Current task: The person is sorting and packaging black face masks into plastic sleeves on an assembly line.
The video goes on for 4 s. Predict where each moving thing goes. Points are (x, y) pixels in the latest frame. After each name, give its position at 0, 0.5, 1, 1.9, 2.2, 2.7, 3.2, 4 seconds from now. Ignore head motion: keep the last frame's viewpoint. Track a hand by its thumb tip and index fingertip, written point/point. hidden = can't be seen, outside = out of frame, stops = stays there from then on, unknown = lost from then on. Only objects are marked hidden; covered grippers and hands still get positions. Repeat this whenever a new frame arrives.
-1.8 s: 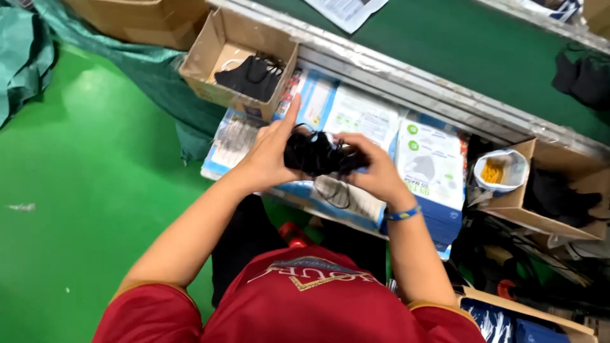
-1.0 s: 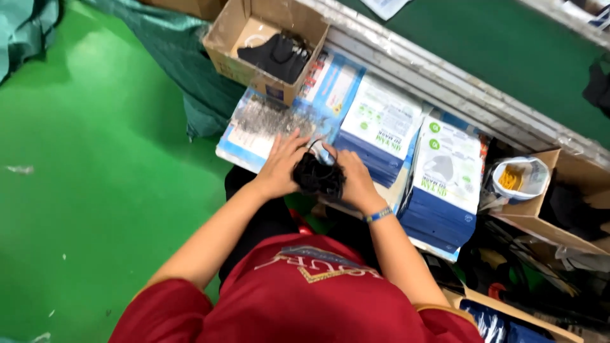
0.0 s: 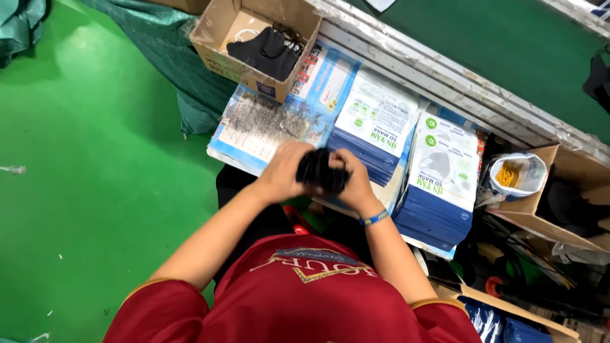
stack of black face masks: (322, 171) (332, 159) (336, 173) (321, 166) (298, 148) (345, 198) (350, 199) (350, 168)
left hand: (320, 192)/(312, 149) (320, 164)/(313, 133) (325, 168)/(322, 162) (306, 181)/(312, 158) (295, 147)/(294, 126) (349, 190)/(359, 176) (353, 189)/(360, 178) (343, 170)/(339, 160)
right hand: (314, 181)/(334, 163) (328, 179)/(330, 159) (333, 184)/(333, 162) (333, 182)/(335, 156) (366, 154)/(367, 151) (376, 137)/(379, 140) (366, 144)/(374, 146) (380, 129)/(372, 122)

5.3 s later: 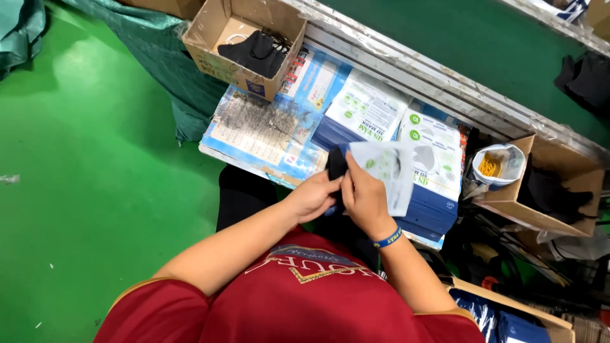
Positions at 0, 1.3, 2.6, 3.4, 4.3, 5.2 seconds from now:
white and blue plastic sleeve: (381, 173) (387, 216) outside stops
left hand: (342, 178)/(353, 172) (384, 200)/(380, 193) (277, 147)/(270, 128) (270, 149)/(267, 140) (271, 147)/(267, 137) (277, 149)/(272, 138)
right hand: (346, 176)/(347, 153) (400, 206)/(401, 203) (338, 190)/(333, 194) (330, 190)/(327, 191) stops

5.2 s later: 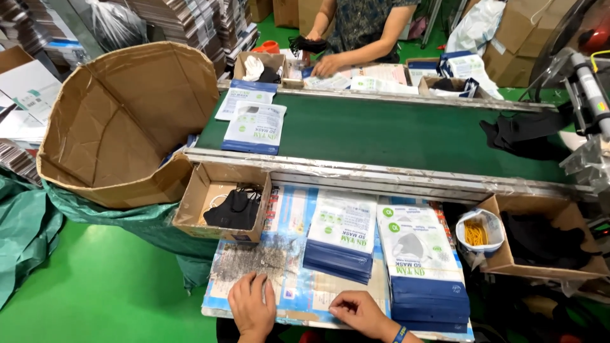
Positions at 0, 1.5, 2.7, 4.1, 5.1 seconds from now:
stack of black face masks: (526, 135) (386, 132) (334, 236) (301, 292) (344, 311)
white and blue plastic sleeve: (341, 229) (341, 229) (341, 229) (341, 229) (356, 230)
left hand: (270, 285)/(263, 275) (273, 286)/(269, 275) (323, 251)/(288, 194) (309, 305)/(293, 265) (347, 306)/(344, 266)
right hand: (333, 312)/(333, 313) (374, 156)/(389, 150) (351, 251)/(339, 228) (312, 306)/(305, 265) (357, 265)/(359, 264)

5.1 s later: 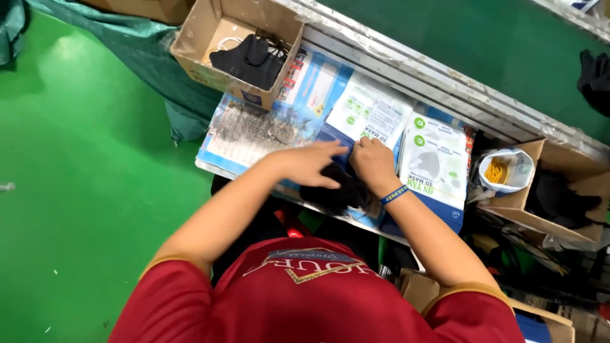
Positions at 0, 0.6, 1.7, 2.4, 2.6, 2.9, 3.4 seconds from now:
stack of black face masks: (335, 189) (337, 199) (332, 164) (301, 140) hidden hidden hidden
white and blue plastic sleeve: (367, 118) (360, 112) (361, 119) (348, 135) (339, 176) (333, 230) (338, 220)
left hand: (336, 188)/(343, 150) (340, 195)/(346, 179) (326, 162)/(339, 146) (320, 149)/(326, 135) (329, 179)/(344, 164) (328, 231)/(331, 229) (338, 207)/(332, 200)
right hand: (356, 154)/(359, 154) (351, 151)/(356, 151) (368, 134)/(356, 127) (315, 170)/(313, 137) (309, 216)/(297, 204) (331, 227)/(327, 212) (350, 199)/(356, 200)

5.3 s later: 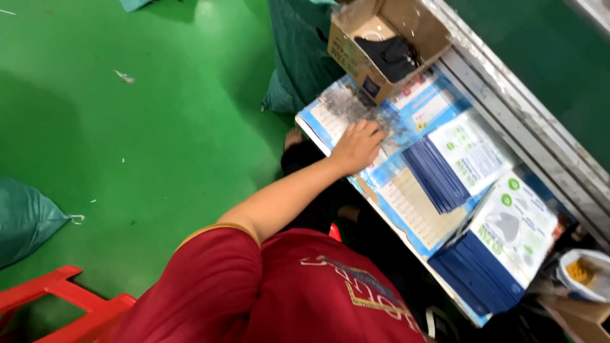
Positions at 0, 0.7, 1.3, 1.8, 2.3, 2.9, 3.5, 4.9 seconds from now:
stack of black face masks: outside outside outside (594, 95) (576, 144) (436, 198) (471, 225) (437, 233)
white and blue plastic sleeve: (459, 160) (459, 160) (459, 160) (459, 160) (459, 160) (459, 160) (459, 160) (475, 167)
left hand: (378, 148)/(384, 137) (383, 153)/(385, 144) (397, 165)/(400, 154) (560, 86)/(531, 72) (539, 154)/(566, 79) (402, 204)/(422, 172) (384, 212)/(399, 199) (423, 228)/(430, 218)
right hand: outside/(485, 316) (441, 309)/(444, 267) outside (563, 123)/(605, 118) (549, 169)/(567, 151) (405, 207)/(423, 192) (449, 214)/(453, 199) (465, 198)/(470, 183)

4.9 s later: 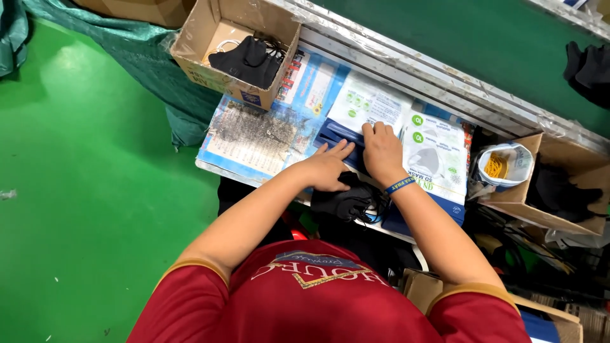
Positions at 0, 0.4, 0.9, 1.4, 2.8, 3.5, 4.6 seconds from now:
stack of black face masks: (345, 200) (350, 182) (326, 157) hidden hidden hidden hidden
white and blue plastic sleeve: (365, 112) (367, 116) (377, 158) (343, 243) (384, 205) outside outside
left hand: (347, 191)/(351, 177) (343, 177)/(353, 163) (334, 153)/(334, 146) (336, 256)/(347, 244) (347, 164)/(343, 162) (293, 142)/(288, 123) (289, 146)/(286, 132)
right hand: (369, 145)/(366, 131) (374, 129)/(365, 121) (336, 172)/(344, 144) (338, 249)/(342, 211) (436, 195)/(434, 188) (321, 196)/(320, 193) (314, 215)/(309, 211)

